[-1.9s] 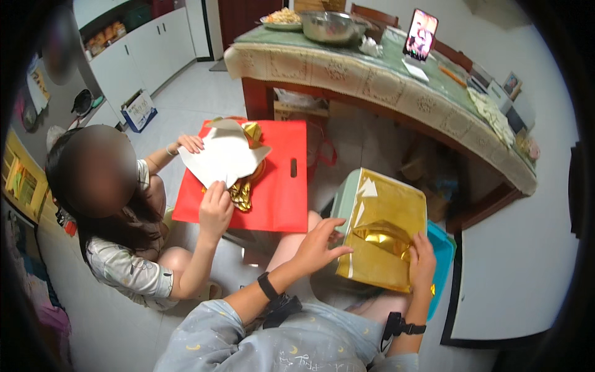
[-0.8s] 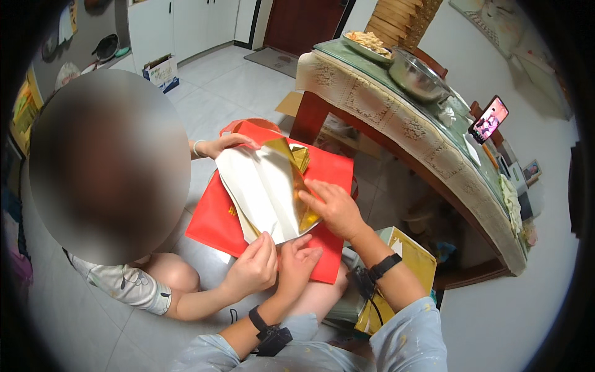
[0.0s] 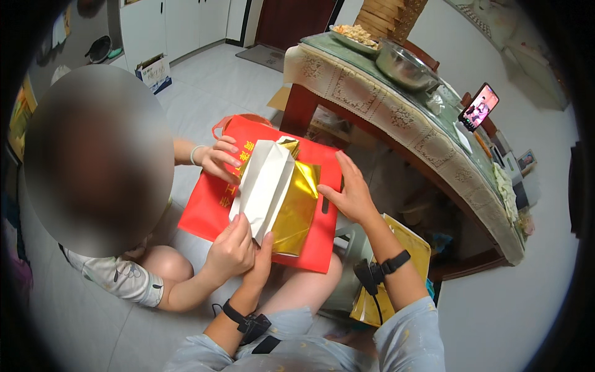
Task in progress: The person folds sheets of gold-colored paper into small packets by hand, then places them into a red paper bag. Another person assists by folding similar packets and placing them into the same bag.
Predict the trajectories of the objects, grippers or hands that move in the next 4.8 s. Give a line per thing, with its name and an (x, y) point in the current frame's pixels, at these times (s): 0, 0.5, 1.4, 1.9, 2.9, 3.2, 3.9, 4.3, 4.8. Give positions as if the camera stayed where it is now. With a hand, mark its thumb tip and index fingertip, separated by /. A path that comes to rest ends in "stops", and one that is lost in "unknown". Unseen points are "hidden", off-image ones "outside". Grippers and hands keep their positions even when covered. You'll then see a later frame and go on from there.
gold foil sheet with white back: (290, 206) (293, 199) (278, 198) (338, 238) (310, 225) (305, 211) (307, 214) (315, 220) (313, 212)
left hand: (271, 236)/(250, 214) (264, 247)/(253, 230) (288, 251)/(297, 250) (319, 315)/(331, 319) (276, 243)/(247, 204) (257, 228)/(260, 217) (280, 209)/(271, 200) (285, 231)/(279, 226) (304, 244)/(298, 231)
right hand: (320, 189)/(337, 153) (318, 185)/(318, 163) (314, 196)/(316, 176) (352, 181)/(347, 152) (348, 207)/(340, 208) (339, 202)/(336, 195) (343, 217)/(344, 203) (352, 194)/(353, 191) (333, 210)/(342, 197)

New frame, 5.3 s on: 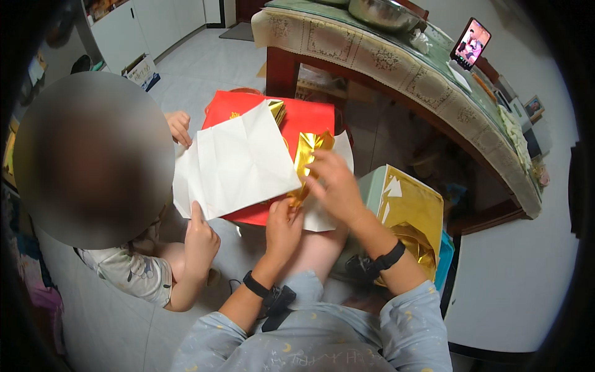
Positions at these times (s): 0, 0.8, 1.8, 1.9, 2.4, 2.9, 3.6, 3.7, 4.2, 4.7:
gold foil sheet with white back: (314, 167) (314, 188) (306, 201) (304, 202) (302, 190) (312, 190) (320, 197) (329, 196) (313, 179) (309, 172)
stack of folded gold papers: (275, 112) (275, 112) (256, 149) (251, 150) (246, 150) (251, 160) (275, 155) (296, 150) (415, 115) (514, 98)
left hand: (299, 212)/(294, 199) (307, 220)/(302, 206) (305, 220)/(298, 205) (302, 219)/(295, 203) (297, 216)/(288, 195) (301, 217)/(292, 196) (294, 219)/(289, 197) (296, 218)/(293, 196) (288, 204)/(280, 188) (284, 205)/(278, 191)
right hand: (307, 180)/(310, 169) (277, 109)/(290, 110) (257, 139)/(263, 120) (256, 141)/(265, 125) (258, 144)/(264, 136) (274, 147)/(277, 140) (294, 131)/(297, 122) (307, 127)/(311, 118) (435, 111)/(433, 101) (529, 145)/(523, 142)

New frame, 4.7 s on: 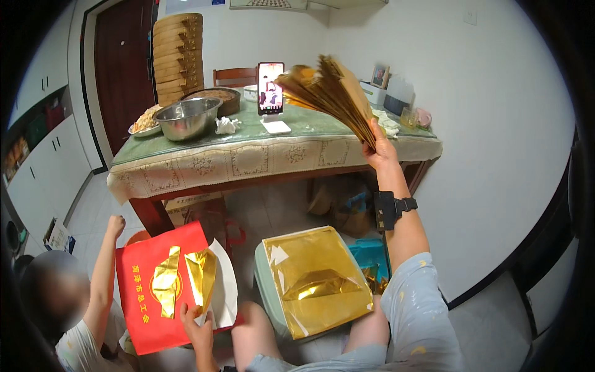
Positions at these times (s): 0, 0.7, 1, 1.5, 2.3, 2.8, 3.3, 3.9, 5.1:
gold foil sheet with white back: (210, 282) (213, 285) (215, 286) (208, 284) (186, 284) (192, 283) (210, 274) (203, 282) (209, 291)
stack of folded gold papers: (330, 98) (325, 117) (327, 120) (314, 123) stops
left hand: (208, 316)/(196, 308) (212, 322)/(201, 315) (215, 322)/(203, 310) (206, 308)/(199, 305) (180, 319)/(179, 310) (195, 319)/(189, 314) (212, 308)/(206, 304) (183, 299)/(181, 295) (178, 304)/(169, 299)
right hand: (373, 119)/(368, 122) (352, 115)/(352, 122) (352, 121)/(369, 120) (257, 317)/(256, 282) (221, 339)/(221, 287) (221, 292)/(221, 279) (230, 283)/(236, 281) (232, 291)/(226, 275) (220, 255)/(221, 249)

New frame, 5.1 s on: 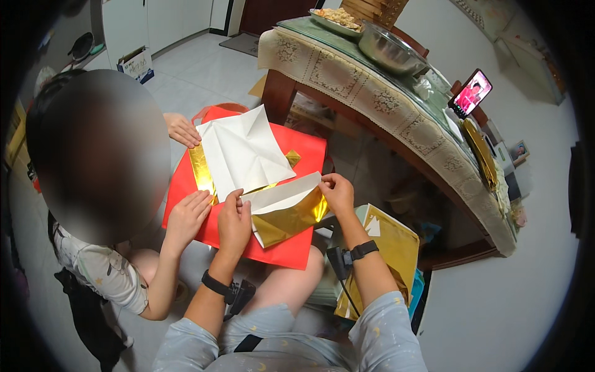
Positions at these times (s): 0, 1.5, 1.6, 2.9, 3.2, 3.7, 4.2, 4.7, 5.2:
gold foil sheet with white back: (286, 210) (280, 213) (281, 213) (281, 212) (280, 210) (282, 209) (281, 201) stops
left hand: (250, 203)/(242, 191) (255, 230)/(248, 203) (254, 229)/(247, 203) (250, 233)/(258, 219) (250, 234)/(256, 219) (246, 235)/(255, 220) (255, 248)/(258, 225) (248, 239)/(255, 223) (239, 226)/(245, 207)
right hand: (320, 184)/(323, 180) (316, 199)/(322, 189) (316, 199)/(322, 189) (290, 219)/(292, 201) (265, 242)/(281, 206) (311, 205)/(330, 193) (320, 185)/(325, 179) (273, 235)/(267, 218) (261, 232)/(263, 221)

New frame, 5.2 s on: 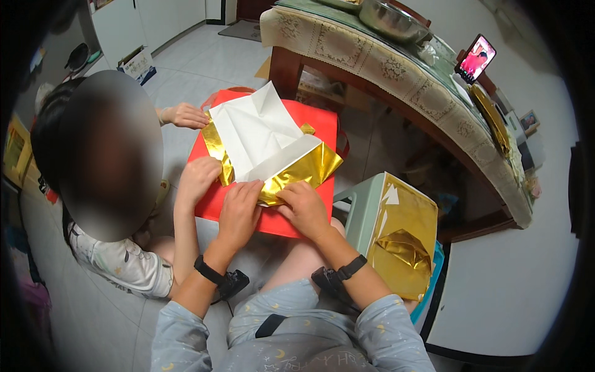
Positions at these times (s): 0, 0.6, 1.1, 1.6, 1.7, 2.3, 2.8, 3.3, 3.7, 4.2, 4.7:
left hand: (257, 203)/(262, 183) (252, 205)/(258, 186) (249, 198)/(238, 183) (251, 193)/(243, 182) (250, 192)/(243, 182) (257, 199)/(249, 186) (258, 199)/(250, 188) (262, 204)/(249, 186) (260, 204)/(247, 187) (260, 206)/(248, 191) (254, 204)/(242, 191)
right hand: (279, 207)/(281, 196) (281, 206)/(277, 199) (285, 219)/(285, 205) (281, 224)/(282, 201) (280, 224)/(279, 199) (281, 203)/(271, 184) (276, 194)/(277, 189) (273, 193)/(273, 173) (286, 180)/(285, 169) (290, 210)/(286, 200) (281, 205)/(285, 198)

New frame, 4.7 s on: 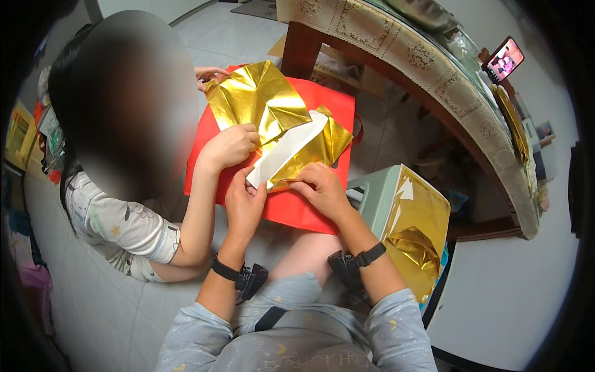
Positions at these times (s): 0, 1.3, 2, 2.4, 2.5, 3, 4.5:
left hand: (264, 184)/(252, 170) (294, 213)/(292, 186) (296, 211)/(286, 180) (295, 211)/(286, 179) (295, 210)/(286, 178) (299, 209)/(286, 177) (277, 187)/(269, 168)
right hand: (293, 187)/(297, 181) (292, 174)/(293, 164) (292, 169)/(293, 162) (299, 168)/(299, 160) (303, 168)/(302, 160) (314, 186)/(308, 173) (289, 170)/(294, 166)

